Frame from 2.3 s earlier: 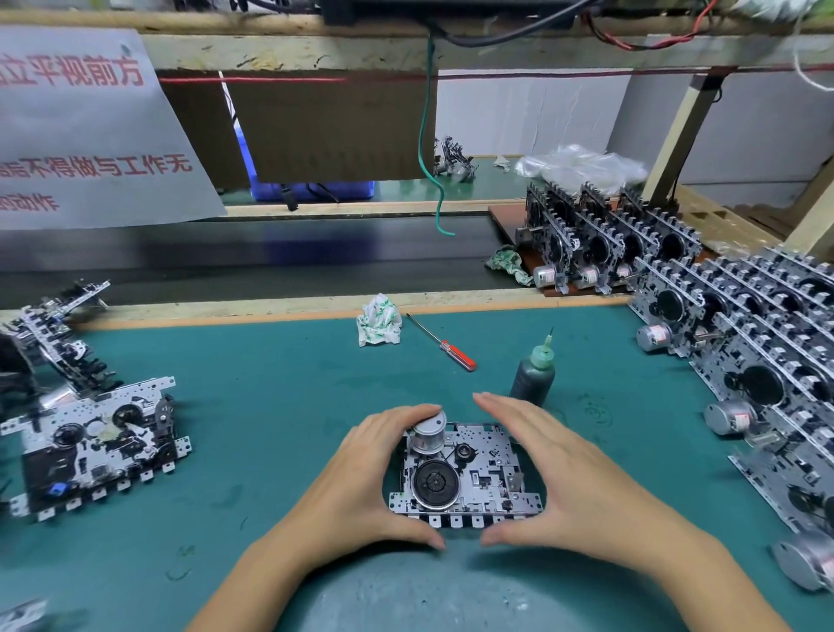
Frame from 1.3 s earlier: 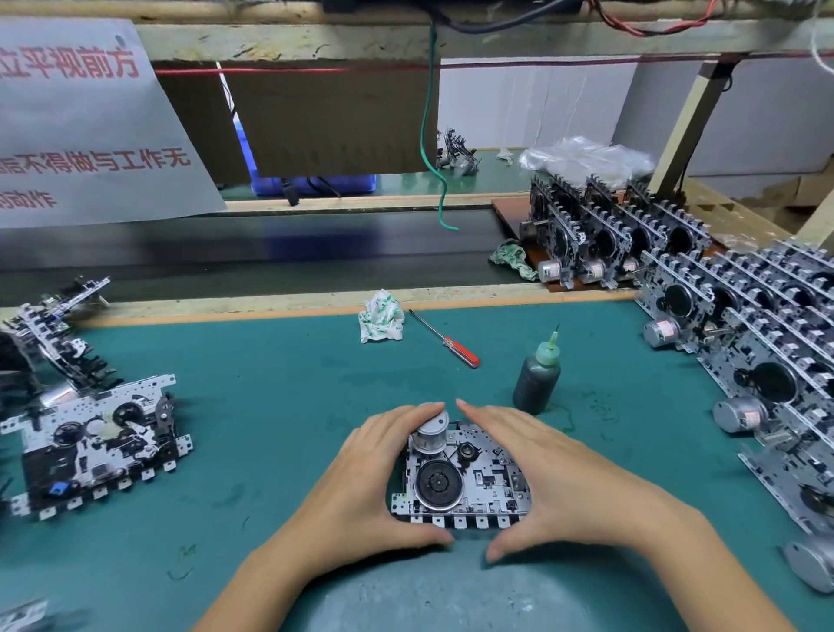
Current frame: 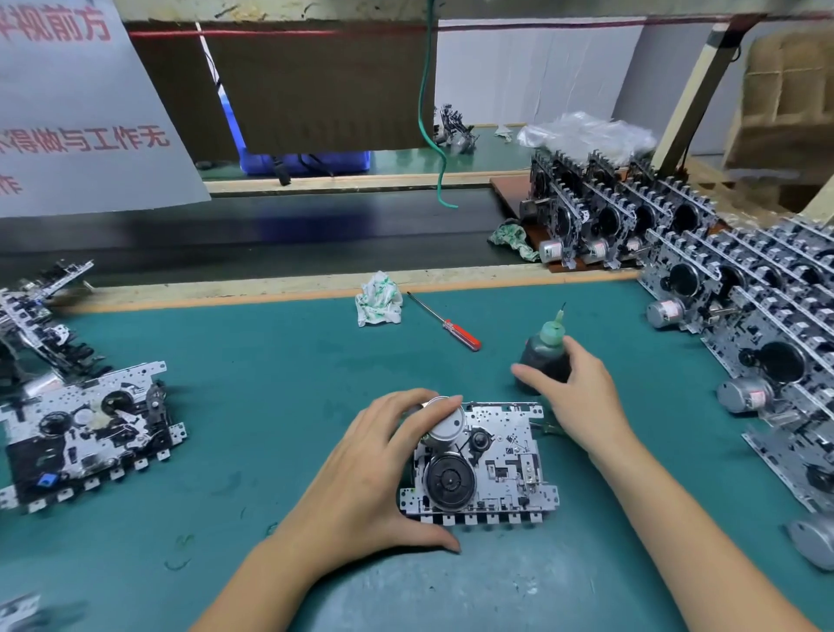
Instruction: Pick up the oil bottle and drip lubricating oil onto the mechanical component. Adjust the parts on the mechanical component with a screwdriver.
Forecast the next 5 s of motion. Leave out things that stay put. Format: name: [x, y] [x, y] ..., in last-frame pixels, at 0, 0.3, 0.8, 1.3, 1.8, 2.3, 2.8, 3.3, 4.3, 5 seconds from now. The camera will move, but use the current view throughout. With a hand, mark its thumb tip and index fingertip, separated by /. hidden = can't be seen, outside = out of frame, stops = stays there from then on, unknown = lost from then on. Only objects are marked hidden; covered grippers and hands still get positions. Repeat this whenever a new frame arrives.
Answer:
metal cassette mechanism with motor: [478, 464] [478, 448] [459, 450] [467, 453] [474, 462] [451, 397] [434, 411] [421, 421] [443, 412] [452, 467]
dark oil bottle with green nozzle: [543, 357] [581, 350] [533, 433] [619, 372] [572, 355] [606, 347] [533, 382] [533, 383] [534, 355] [532, 359]
left hand: [475, 546]/[463, 388] [484, 534]/[456, 382] [482, 536]/[439, 368] [457, 538]/[439, 382] [472, 477]/[442, 373] [464, 358]/[513, 372] unknown
right hand: [510, 366]/[525, 353] [564, 337]/[596, 325] [533, 403]/[517, 411] [623, 338]/[603, 353] [588, 312]/[562, 338] [635, 309]/[594, 329] [503, 357]/[516, 363] [524, 367]/[514, 377] [509, 362]/[534, 329] [460, 556]/[455, 376]

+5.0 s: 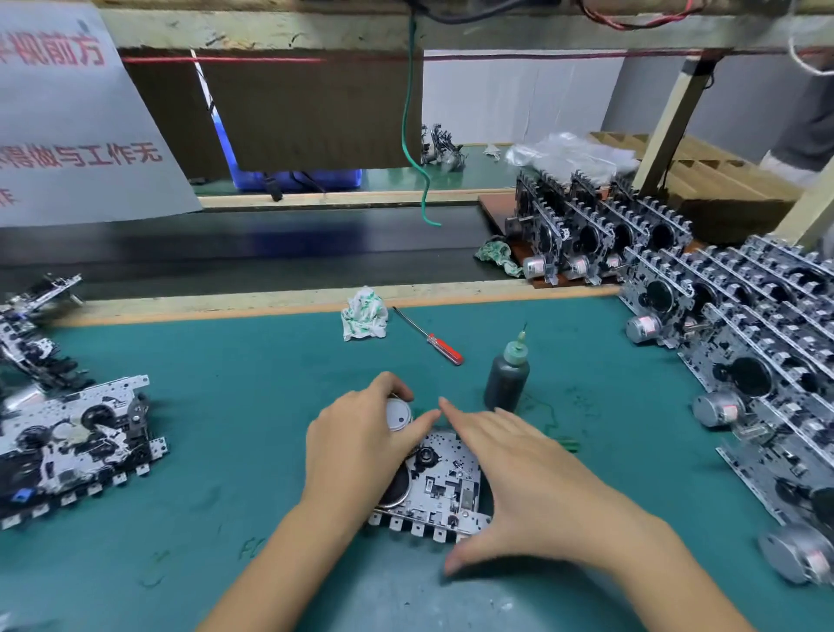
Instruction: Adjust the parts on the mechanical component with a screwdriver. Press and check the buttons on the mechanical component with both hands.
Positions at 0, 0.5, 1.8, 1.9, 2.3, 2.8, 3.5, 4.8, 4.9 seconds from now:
metal cassette mechanism with motor: [430, 480] [413, 478] [387, 422] [394, 430] [402, 440] [402, 439] [409, 440] [399, 437] [403, 462]
green-handled screwdriver: [560, 446] [560, 446] [520, 438] [520, 446] [517, 486] [516, 496] [528, 495] [474, 411] [483, 414]
left hand: [442, 402]/[405, 393] [398, 400]/[395, 411] [329, 355]/[426, 383] [341, 365]/[432, 396] [360, 375]/[439, 410] [369, 374]/[443, 408] [374, 377]/[438, 404] [355, 363]/[448, 415] [387, 375]/[452, 431]
right hand: [434, 570]/[434, 389] [438, 539]/[425, 413] [461, 415]/[469, 418] [478, 404]/[484, 410] [448, 435]/[470, 475] [439, 442]/[467, 487] [437, 440]/[501, 481] [477, 413]/[481, 445] [477, 438]/[463, 398]

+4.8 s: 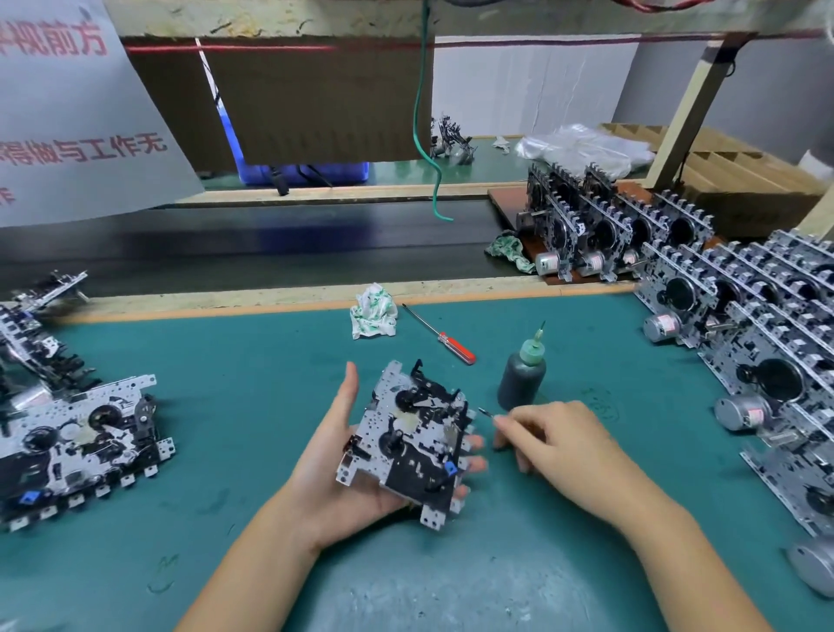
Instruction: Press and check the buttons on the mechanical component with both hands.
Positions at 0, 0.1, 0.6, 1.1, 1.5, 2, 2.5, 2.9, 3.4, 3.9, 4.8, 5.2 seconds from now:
metal cassette mechanism with motor: [412, 440] [415, 467] [455, 475] [452, 469] [460, 467] [463, 470] [466, 472] [466, 473] [470, 479] [468, 478] [475, 490] [466, 481]
green-handled screwdriver: [493, 417] [504, 422] [579, 456] stops
left hand: [366, 364]/[462, 418] [399, 378]/[465, 434] [394, 395]/[391, 457] [450, 532]/[373, 541] [432, 520]/[365, 525] [451, 530]/[373, 529] [432, 531]/[365, 530] [461, 534]/[378, 539] [449, 572]/[373, 543] [441, 523]/[367, 536] [472, 601]/[390, 553] [467, 552]/[381, 544]
right hand: [492, 416]/[495, 448] [491, 442]/[476, 400] [490, 527]/[534, 496] [485, 533]/[537, 511] [489, 535]/[547, 514] [490, 533]/[544, 517] [490, 545]/[552, 526] [492, 537]/[552, 520] [485, 537]/[552, 523] [494, 532]/[550, 515] [495, 544]/[553, 522] [493, 532]/[551, 524]

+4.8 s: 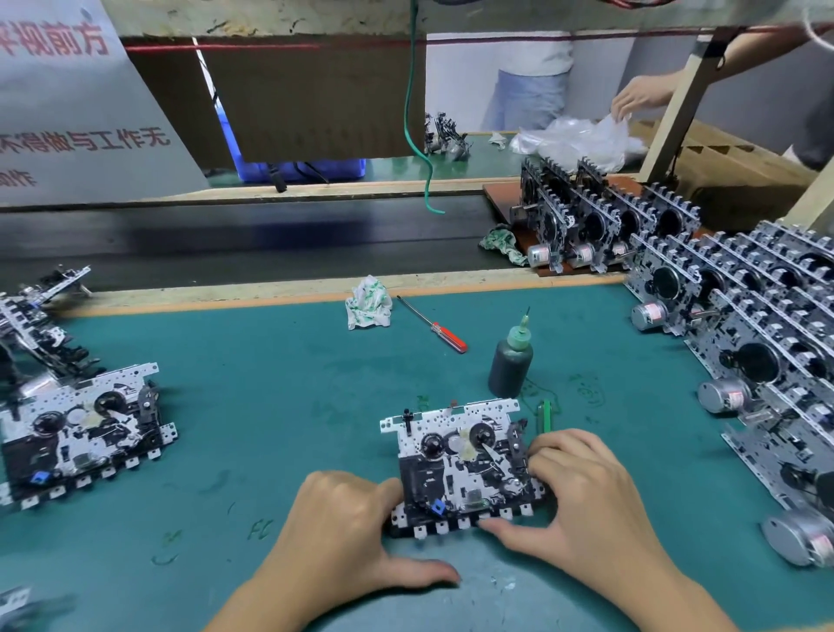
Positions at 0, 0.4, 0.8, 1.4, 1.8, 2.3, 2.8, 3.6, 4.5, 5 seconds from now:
metal cassette mechanism with motor: [463, 468] [453, 458] [422, 452] [430, 446] [437, 447] [434, 444] [436, 443] [437, 444] [433, 445] [417, 446]
left hand: [458, 569]/[382, 527] [451, 521]/[373, 518] [376, 403]/[331, 481] [419, 416]/[418, 395] [436, 411]/[458, 406] [435, 410]/[458, 405] [436, 409]/[458, 396] [436, 413]/[456, 387] [438, 412]/[459, 402] [385, 414]/[387, 407]
right hand: [480, 517]/[538, 498] [478, 505]/[534, 499] [471, 401]/[492, 490] [441, 465]/[448, 423] [442, 459]/[445, 425] [437, 457]/[443, 419] [463, 467]/[482, 458] [437, 458]/[444, 422] [456, 468]/[466, 430] [413, 421]/[457, 416]

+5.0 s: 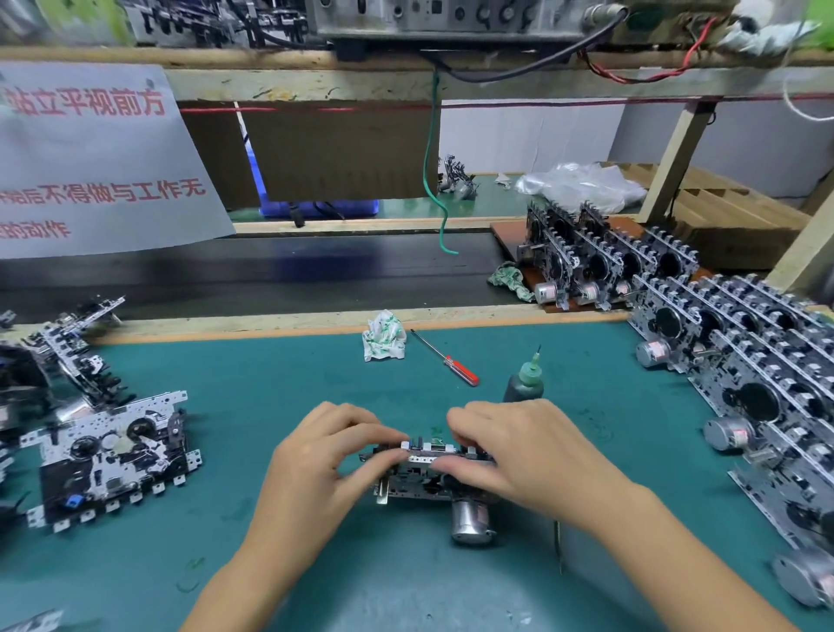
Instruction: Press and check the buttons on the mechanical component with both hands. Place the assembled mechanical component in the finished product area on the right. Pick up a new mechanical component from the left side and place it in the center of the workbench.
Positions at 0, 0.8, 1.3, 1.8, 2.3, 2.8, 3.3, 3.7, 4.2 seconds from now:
metal cassette mechanism with motor: [440, 478] [700, 365] [706, 397] [718, 409] [705, 410] stops
metal cassette mechanism with motor: [112, 459] [112, 459] [112, 459] [112, 459] [112, 459] [119, 454] [219, 423] [427, 409] [437, 495]
left hand: [408, 446]/[409, 440] [693, 296]/[686, 290] [679, 385]/[684, 324] [688, 382]/[702, 320] [328, 462]/[330, 458] [108, 462]/[26, 422] [214, 398]/[171, 360] [379, 415]/[397, 376] [381, 484]/[395, 508]
right hand: [434, 454]/[475, 450] [720, 331]/[777, 363] [696, 344]/[746, 375] [693, 329]/[733, 338] [327, 468]/[343, 470] [185, 428]/[195, 422] [274, 403]/[269, 420] [480, 437]/[471, 410] [518, 509]/[485, 471]

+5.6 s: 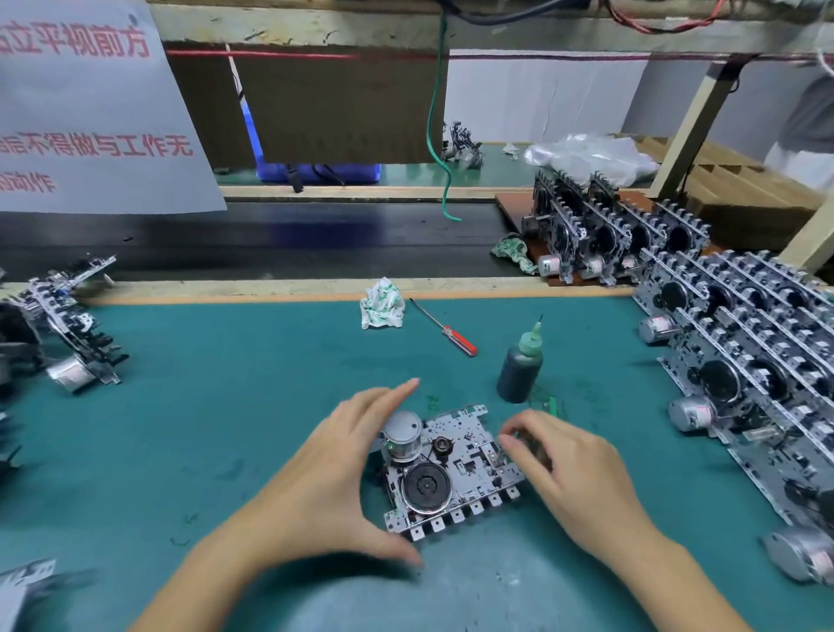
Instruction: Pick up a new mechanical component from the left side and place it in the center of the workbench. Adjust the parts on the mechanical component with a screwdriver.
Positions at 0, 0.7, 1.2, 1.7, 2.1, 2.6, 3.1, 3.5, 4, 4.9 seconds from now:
metal cassette mechanism with motor: [446, 472] [459, 464] [464, 462] [464, 464] [465, 465] [458, 465] [459, 440] [443, 433] [426, 432] [423, 436]
green-handled screwdriver: [553, 410] [553, 410] [553, 410] [553, 410] [553, 410] [553, 410] [553, 410] [553, 410] [553, 445] [535, 484]
left hand: [430, 573]/[423, 379] [431, 538]/[440, 388] [448, 548]/[436, 386] [450, 557]/[437, 388] [457, 542]/[451, 392] [453, 544]/[439, 387] [436, 502]/[401, 368] [384, 362]/[479, 395] [390, 373]/[471, 412] [398, 378]/[465, 414]
right hand: [497, 435]/[500, 446] [519, 440]/[536, 491] [522, 440]/[539, 487] [528, 435]/[532, 478] [530, 434]/[531, 473] [466, 550]/[457, 390] [468, 514]/[454, 403] [482, 475]/[420, 463] [562, 449]/[520, 434] [458, 435]/[484, 484]

